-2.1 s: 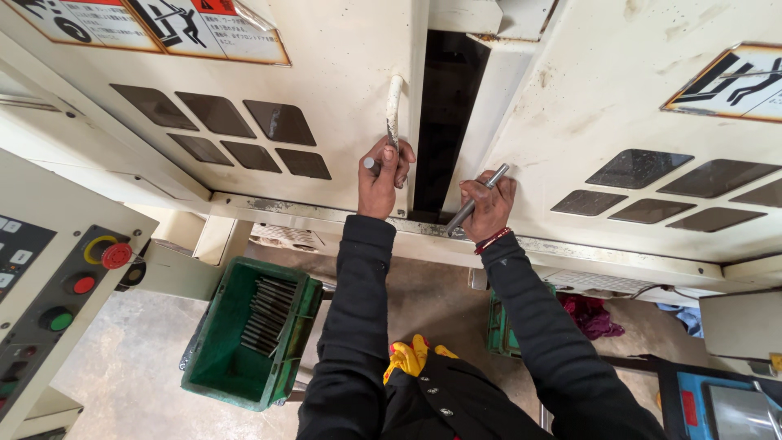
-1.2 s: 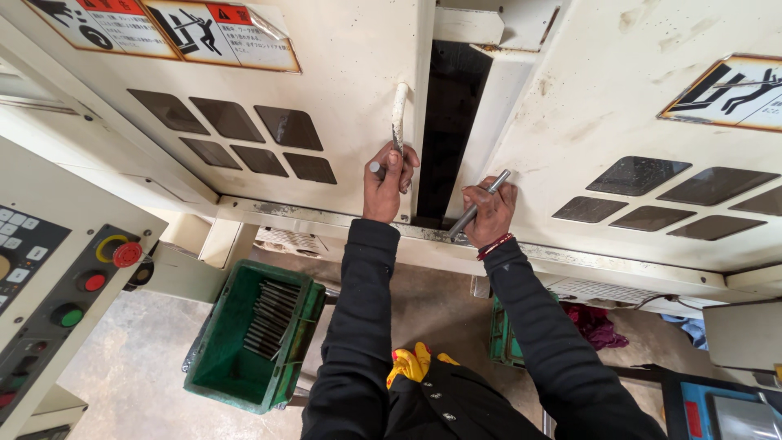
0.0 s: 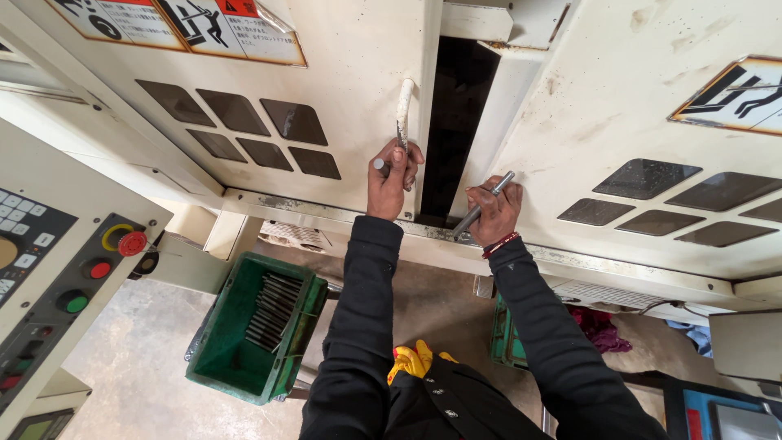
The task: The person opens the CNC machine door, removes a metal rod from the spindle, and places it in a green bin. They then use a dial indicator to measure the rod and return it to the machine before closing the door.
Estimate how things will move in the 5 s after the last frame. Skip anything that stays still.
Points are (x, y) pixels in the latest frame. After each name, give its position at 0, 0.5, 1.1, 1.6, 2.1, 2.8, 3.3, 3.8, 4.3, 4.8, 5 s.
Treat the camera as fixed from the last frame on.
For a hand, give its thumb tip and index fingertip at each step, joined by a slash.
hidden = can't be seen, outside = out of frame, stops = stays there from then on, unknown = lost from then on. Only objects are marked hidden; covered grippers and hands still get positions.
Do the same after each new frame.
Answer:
steel rod: (384, 166) (383, 166) (383, 166) (385, 168) (388, 167) (394, 159) (398, 160) (397, 170) stops
left hand: (398, 147)/(420, 161) (398, 147)/(419, 162) (399, 147)/(419, 162) (402, 147)/(421, 161) (405, 145)/(422, 156) (412, 141)/(425, 149) (417, 143)/(427, 150) (417, 150)/(427, 158) stops

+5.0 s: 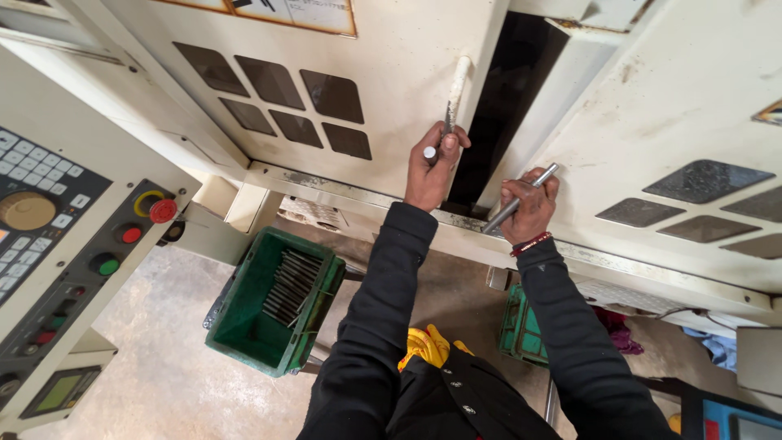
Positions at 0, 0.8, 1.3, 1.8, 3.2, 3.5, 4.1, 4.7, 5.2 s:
cream sliding machine door with long handle: (315, 70) (315, 70) (315, 70) (315, 70) (310, 63) (265, 60) (214, 58) (208, 56) (208, 56)
steel rod: (430, 155) (428, 155) (428, 154) (428, 156) (402, 144) (365, 143) (311, 132) stops
left hand: (454, 134)/(465, 145) (452, 133)/(463, 145) (452, 132)/(463, 145) (451, 133)/(462, 147) (418, 126)/(431, 146) (371, 113)/(389, 132) (300, 94)/(324, 114) stops

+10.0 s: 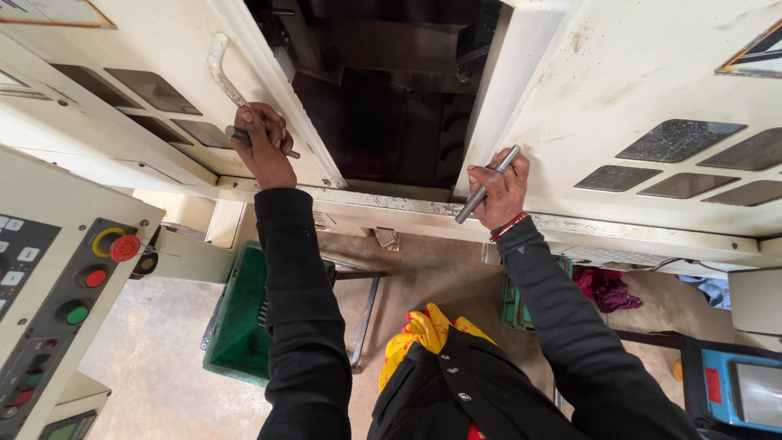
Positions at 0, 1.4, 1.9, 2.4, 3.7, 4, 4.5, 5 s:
cream sliding machine door with long handle: (141, 76) (141, 76) (117, 73) (85, 71) (54, 60) stops
cream sliding machine door with short handle: (668, 103) (668, 103) (654, 92) (650, 165) hidden hidden hidden hidden
steel rod: (262, 142) (260, 139) (229, 136) (180, 142) (315, 130) (320, 202) (322, 199) (325, 197)
steel rod: (487, 185) (488, 184) (498, 181) (624, 204) (380, 127) (321, 56) hidden hidden
machined steel rod: hidden hidden hidden (271, 24) (323, 115) (320, 189) stops
left hand: (241, 107)/(271, 122) (243, 101)/(273, 121) (211, 97)/(242, 120) (148, 105)/(185, 120) (328, 128)/(335, 107) (333, 197)/(332, 180) stops
right hand: (477, 171)/(472, 169) (480, 174)/(472, 168) (494, 176)/(483, 165) (653, 190)/(630, 182) (367, 132)/(366, 118) (332, 36)/(329, 32) (290, 21)/(301, 18) (288, 14)/(315, 15)

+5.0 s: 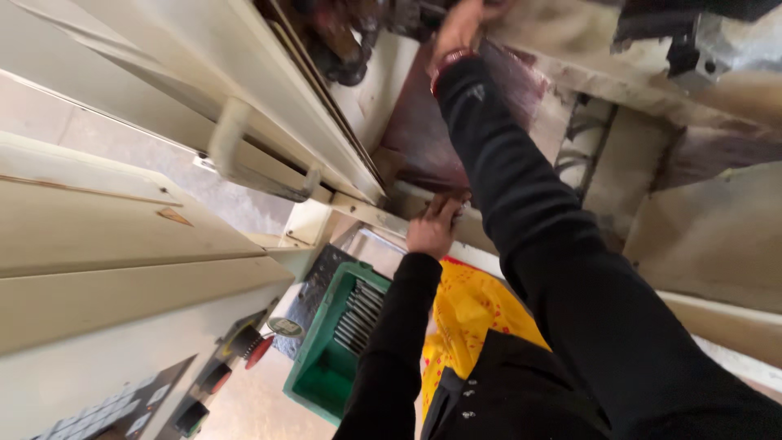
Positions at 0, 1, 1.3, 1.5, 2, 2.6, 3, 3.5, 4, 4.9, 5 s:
steel rod: (446, 216) (472, 216) (758, 363) outside outside outside outside hidden hidden hidden hidden
machined steel rod: (455, 218) (469, 219) outside outside outside (658, 334) (570, 283) (565, 289) (567, 289) (353, 354) (268, 418)
machined steel rod: hidden hidden outside outside outside (708, 351) (618, 299) (606, 304) (607, 304) (371, 369) (274, 432)
left hand: (462, 215)/(466, 196) (470, 190)/(473, 197) outside/(757, 340) outside outside (639, 324)/(627, 315) (550, 278)/(544, 262) (538, 289)/(540, 272) (538, 288)/(541, 270) (348, 312)/(355, 303) (244, 368)/(256, 354)
right hand: outside (511, 247)/(517, 212) (690, 352)/(703, 336) outside outside outside outside outside outside outside outside

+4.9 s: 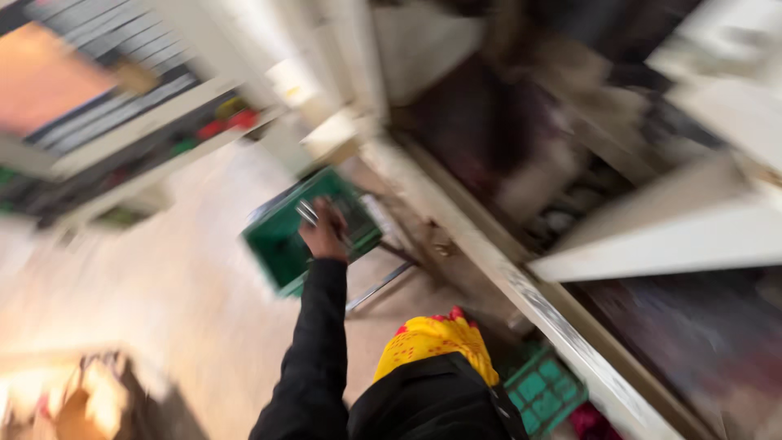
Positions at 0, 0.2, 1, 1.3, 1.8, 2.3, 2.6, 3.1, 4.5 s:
cream sliding machine door with long handle: (312, 55) (312, 55) (317, 17) (318, 9) (365, 12) (426, 62) (461, 81) (486, 106) (476, 137)
machined steel rod: (307, 216) (230, 219) (273, 41) outside (400, 117) (503, 195) (540, 239) (559, 282) (420, 333)
machined steel rod: (313, 213) (226, 215) (270, 38) outside (428, 136) (557, 245) (602, 297) (635, 329) (430, 362)
left hand: (320, 198)/(329, 199) (228, 188)/(240, 190) (293, 23)/outside outside (426, 80)/(424, 99) (538, 203)/(537, 206) (578, 250)/(578, 252) (601, 292)/(610, 292) (423, 319)/(437, 307)
right hand: (687, 372)/(749, 364) (670, 328)/(721, 319) (738, 420)/(769, 420) outside outside (735, 429)/(773, 438) (650, 360)/(687, 361) (578, 320)/(618, 304) (552, 409)/(558, 416)

